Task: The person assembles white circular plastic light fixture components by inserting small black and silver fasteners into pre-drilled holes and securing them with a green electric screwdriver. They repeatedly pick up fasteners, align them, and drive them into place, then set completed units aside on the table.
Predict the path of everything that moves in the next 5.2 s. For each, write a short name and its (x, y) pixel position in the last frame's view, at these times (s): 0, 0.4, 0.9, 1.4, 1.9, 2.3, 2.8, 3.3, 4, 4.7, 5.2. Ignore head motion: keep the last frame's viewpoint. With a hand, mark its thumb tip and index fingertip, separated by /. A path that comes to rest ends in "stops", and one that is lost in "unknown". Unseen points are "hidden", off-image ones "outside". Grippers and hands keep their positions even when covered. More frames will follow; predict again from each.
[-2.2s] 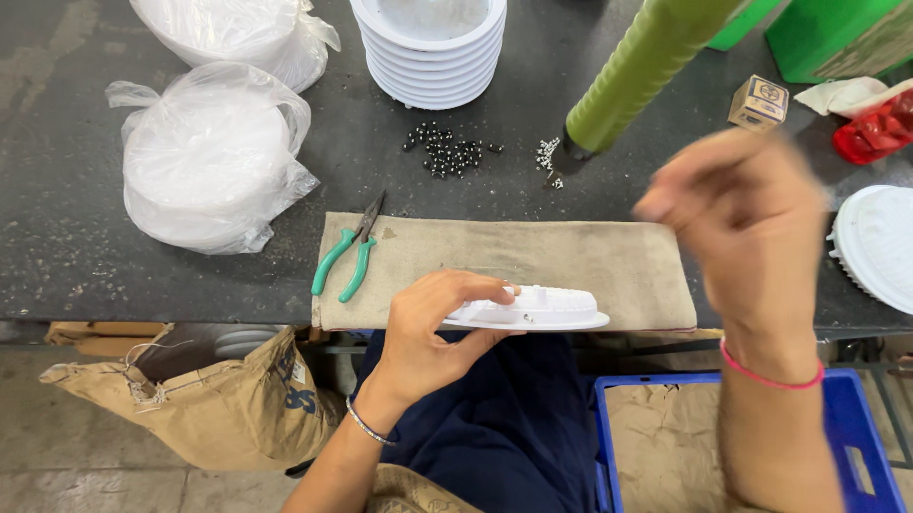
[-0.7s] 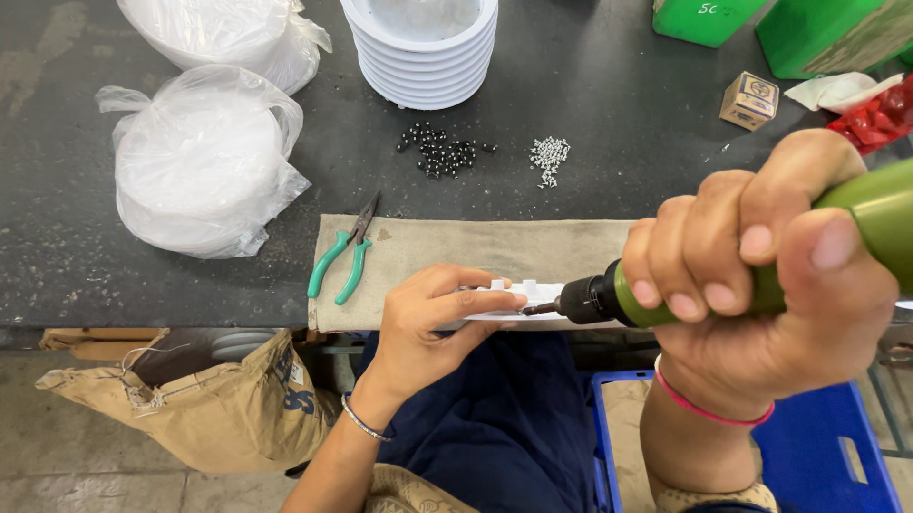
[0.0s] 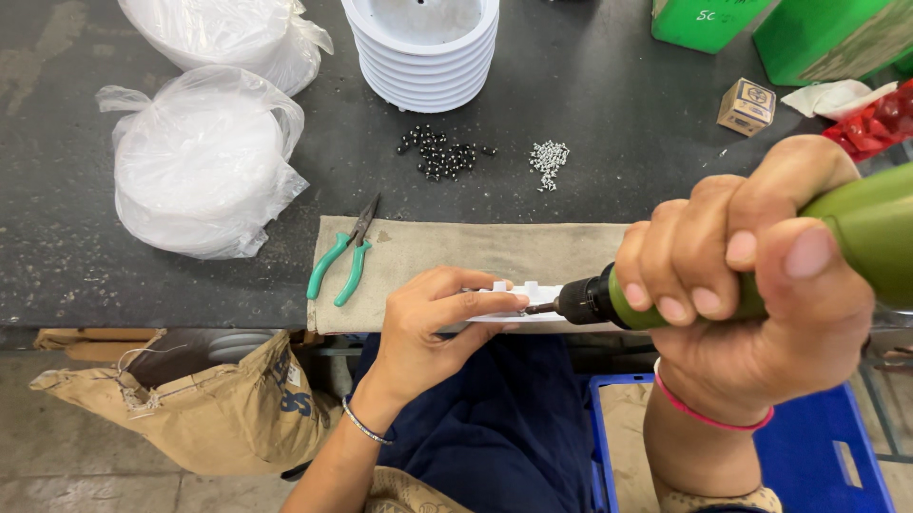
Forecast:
green electric screwdriver: (778, 259) (770, 257) (766, 247) (688, 117) (573, 89) stops
white round light fixture with diffuser: (531, 304) (529, 303) (524, 302) (514, 313) (504, 319) (499, 325) (508, 327) (509, 327) (509, 324) stops
small silver screw: hidden (522, 313) (519, 320) (517, 327) (532, 325) (543, 324) (558, 321) (511, 350) hidden hidden hidden
left hand: (503, 325)/(517, 295) (502, 326)/(516, 296) (500, 326)/(510, 297) (501, 334)/(493, 295) (488, 337)/(480, 289) (484, 344)/(484, 300) (484, 358)/(499, 340) (489, 357)/(500, 340) (489, 354)/(498, 334) (490, 347)/(497, 326) (491, 343)/(496, 315)
right hand: (808, 237)/(750, 263) (801, 232)/(743, 264) (800, 218)/(745, 251) (597, 164)/(631, 112) (559, 333)/(529, 321) (555, 355)/(522, 340) (572, 329)/(564, 309) (541, 361)/(525, 341) (535, 360)/(517, 344) (534, 349)/(516, 336) (536, 346)/(518, 333)

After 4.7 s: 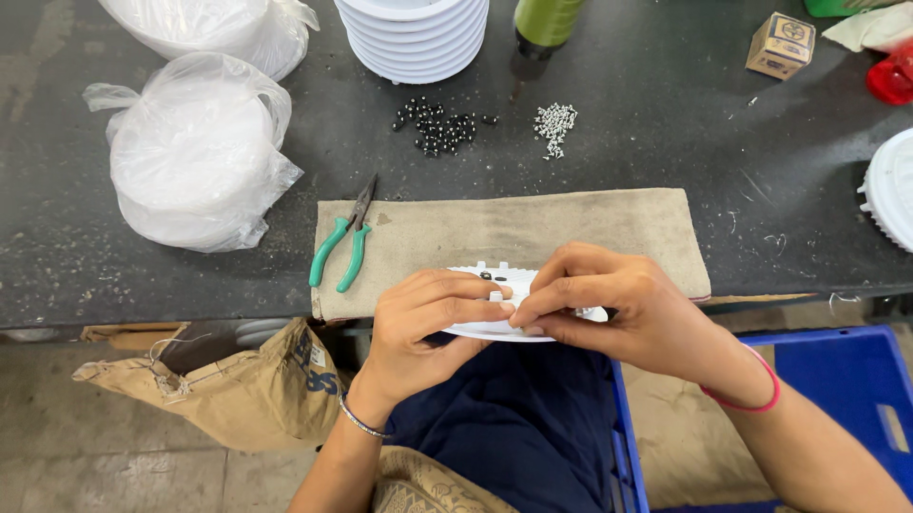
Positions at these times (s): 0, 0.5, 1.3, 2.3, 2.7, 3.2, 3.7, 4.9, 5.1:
green electric screwdriver: (546, 23) (546, 23) (546, 23) (546, 23) (687, 15) (818, 212) (811, 184) (841, 29) (738, 21)
left hand: (495, 330)/(500, 310) (496, 327)/(499, 298) (505, 323)/(504, 288) (512, 319)/(506, 284) (511, 321)/(513, 282) (511, 318)/(521, 287) (510, 317)/(520, 288) (501, 314)/(504, 270) (493, 320)/(491, 284)
right hand: (541, 331)/(520, 319) (543, 328)/(522, 316) (550, 322)/(528, 309) (573, 279)/(567, 251) (632, 13)/outside (822, 188)/(763, 249) (768, 182)/(731, 243) (695, 67)/(703, 123) (641, 53)/(647, 70)

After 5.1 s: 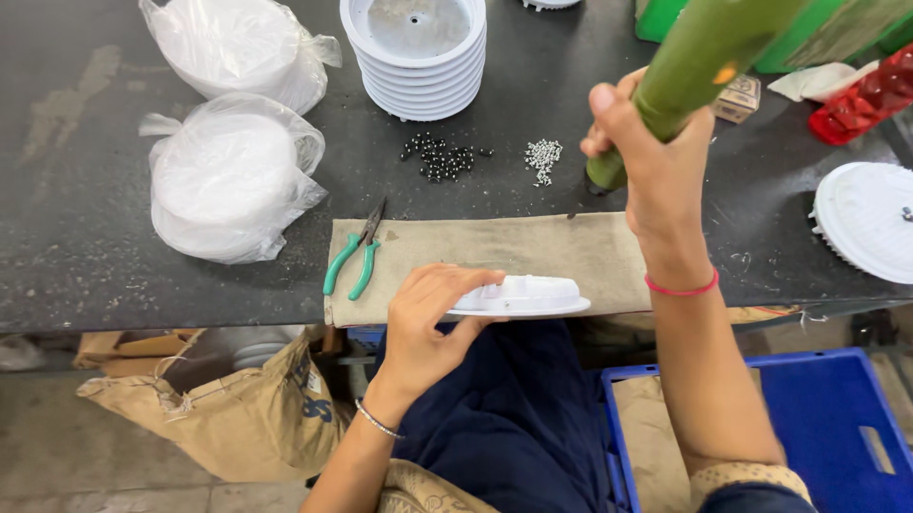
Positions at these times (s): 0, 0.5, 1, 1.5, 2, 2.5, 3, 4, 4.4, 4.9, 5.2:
green electric screwdriver: (685, 74) (493, 68) stops
white round light fixture with diffuser: (512, 296) (474, 249) (490, 295) (482, 309) (499, 299) (500, 299) (500, 297) (495, 305) (496, 306) (492, 303) (506, 299)
small silver screw: hidden hidden hidden hidden hidden (538, 186) (541, 180) hidden hidden hidden (523, 309)
left hand: (493, 314)/(492, 278) (405, 262)/(403, 235) (482, 318)/(481, 283) (461, 332)/(484, 310) (467, 320)/(485, 296) (484, 327)/(502, 298) (485, 323)/(502, 297) (501, 332)/(506, 294) (502, 335)/(506, 295) (504, 329)/(500, 291) (495, 322)/(502, 293)
right hand: (606, 90)/(613, 104) (513, 294)/(535, 249) (528, 313)/(507, 261) (522, 334)/(509, 292) (688, 292)/(716, 259) (545, 189)/(543, 181) (544, 178)/(544, 174) (569, 328)/(548, 315) (555, 320)/(540, 311) (544, 314)/(533, 305) (553, 269)/(547, 252)

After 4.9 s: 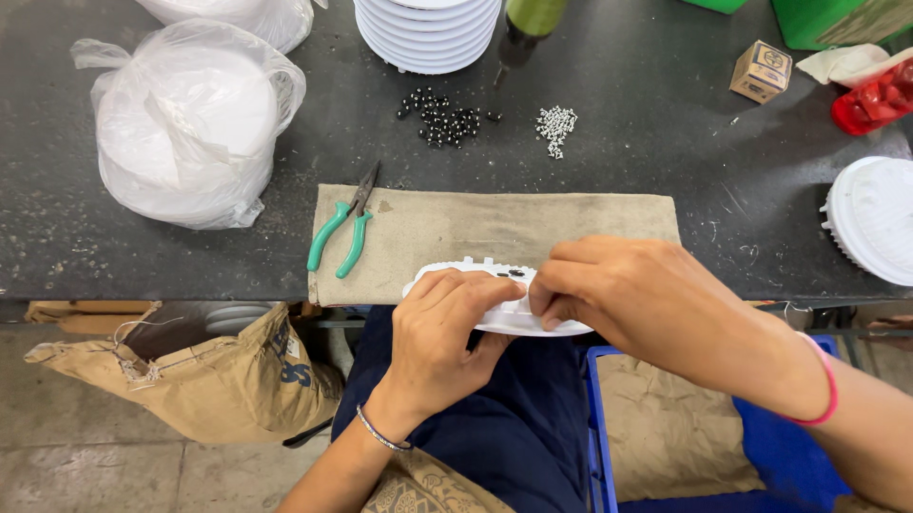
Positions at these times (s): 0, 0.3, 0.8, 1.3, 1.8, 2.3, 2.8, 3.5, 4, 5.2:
green electric screwdriver: (531, 23) (531, 23) (721, 36) (906, 255) (891, 237) (879, 236) outside (697, 66) (585, 13) (585, 13)
white round light fixture with diffuser: (499, 298) (515, 294) (517, 286) (527, 284) (528, 283) (524, 283) (525, 279) (498, 292) (502, 273) (526, 297)
left hand: (510, 325)/(511, 287) (500, 316)/(513, 288) (499, 305)/(516, 282) (496, 301)/(522, 277) (502, 299)/(526, 275) (514, 298)/(505, 252) (511, 292)/(508, 230) (475, 311)/(470, 271) (431, 244)/(437, 221) (453, 266)/(463, 249)
right hand: (558, 314)/(547, 304) (573, 265)/(568, 245) (657, 1)/(671, 12) outside/(788, 263) (827, 221)/(750, 253) (757, 223)/(734, 257) (694, 180)/(703, 225) (605, 93)/(614, 99) (613, 246)/(577, 237) (631, 298)/(604, 275)

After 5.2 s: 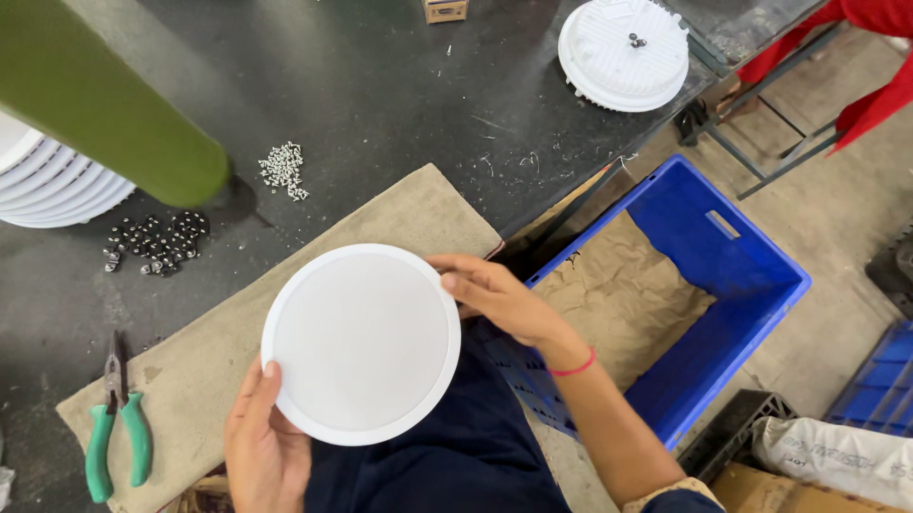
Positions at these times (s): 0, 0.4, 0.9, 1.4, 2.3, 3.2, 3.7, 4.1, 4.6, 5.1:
green electric screwdriver: (107, 103) (107, 103) (107, 103) (107, 103) (107, 103) (107, 103) (107, 103) (107, 103) (107, 103) (121, 157)
white round light fixture with diffuser: (361, 343) (436, 238) (503, 89) (471, 106) stops
white round ribbed fixture housing: (17, 143) (17, 143) (17, 143) (17, 143) outside (222, 437) (339, 377) (318, 352) (288, 324) (298, 310)
left hand: (270, 368)/(282, 336) (316, 341)/(311, 296) (303, 359)/(307, 317) (246, 334)/(259, 305) outside (102, 470)/(122, 424) (245, 429)/(275, 425) (228, 388)/(234, 367) (253, 365)/(171, 340) (362, 361)/(235, 315)
right hand: (444, 283)/(420, 271) (513, 228)/(493, 227) (545, 135)/(543, 122) (421, 145)/(417, 121) (401, 152)/(393, 148) (339, 356)/(301, 373) (417, 333)/(408, 317) (409, 326)/(399, 309) (409, 289)/(400, 272) (122, 147)/(137, 82)

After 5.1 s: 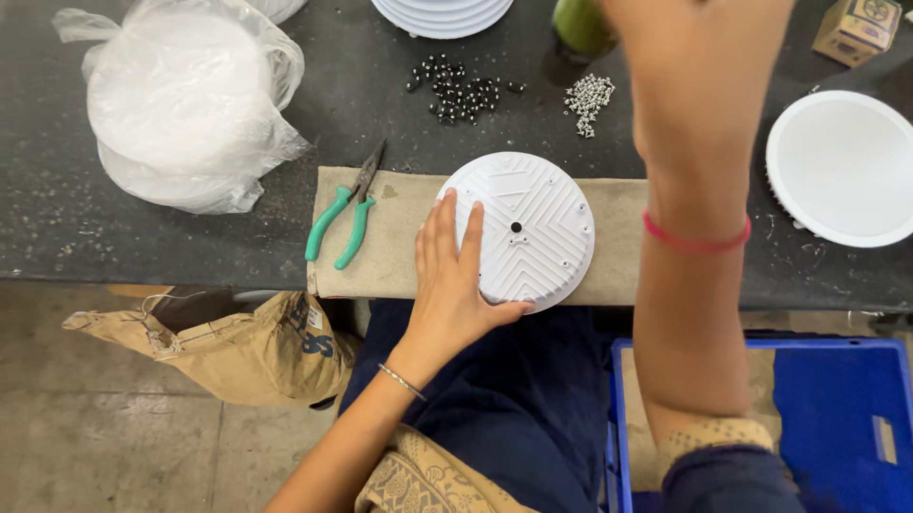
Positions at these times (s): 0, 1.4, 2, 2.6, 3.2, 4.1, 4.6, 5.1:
green electric screwdriver: (588, 26) (724, 135) (704, 156) (740, 122) (820, 261) (834, 280) (815, 276) (812, 281)
left hand: (525, 309)/(475, 200) (524, 304)/(463, 175) (525, 306)/(465, 177) (523, 303)/(465, 175) (411, 117)/(412, 101) (436, 90)/(432, 86) (479, 202)/(482, 196) (481, 200)/(475, 186)
right hand: (625, 23)/outside (582, 125)/(592, 147) (566, 138)/(575, 162) (637, 103)/(649, 115) (850, 224)/(846, 239) (793, 236)/(817, 256) (772, 236)/(792, 252) (760, 238)/(777, 260)

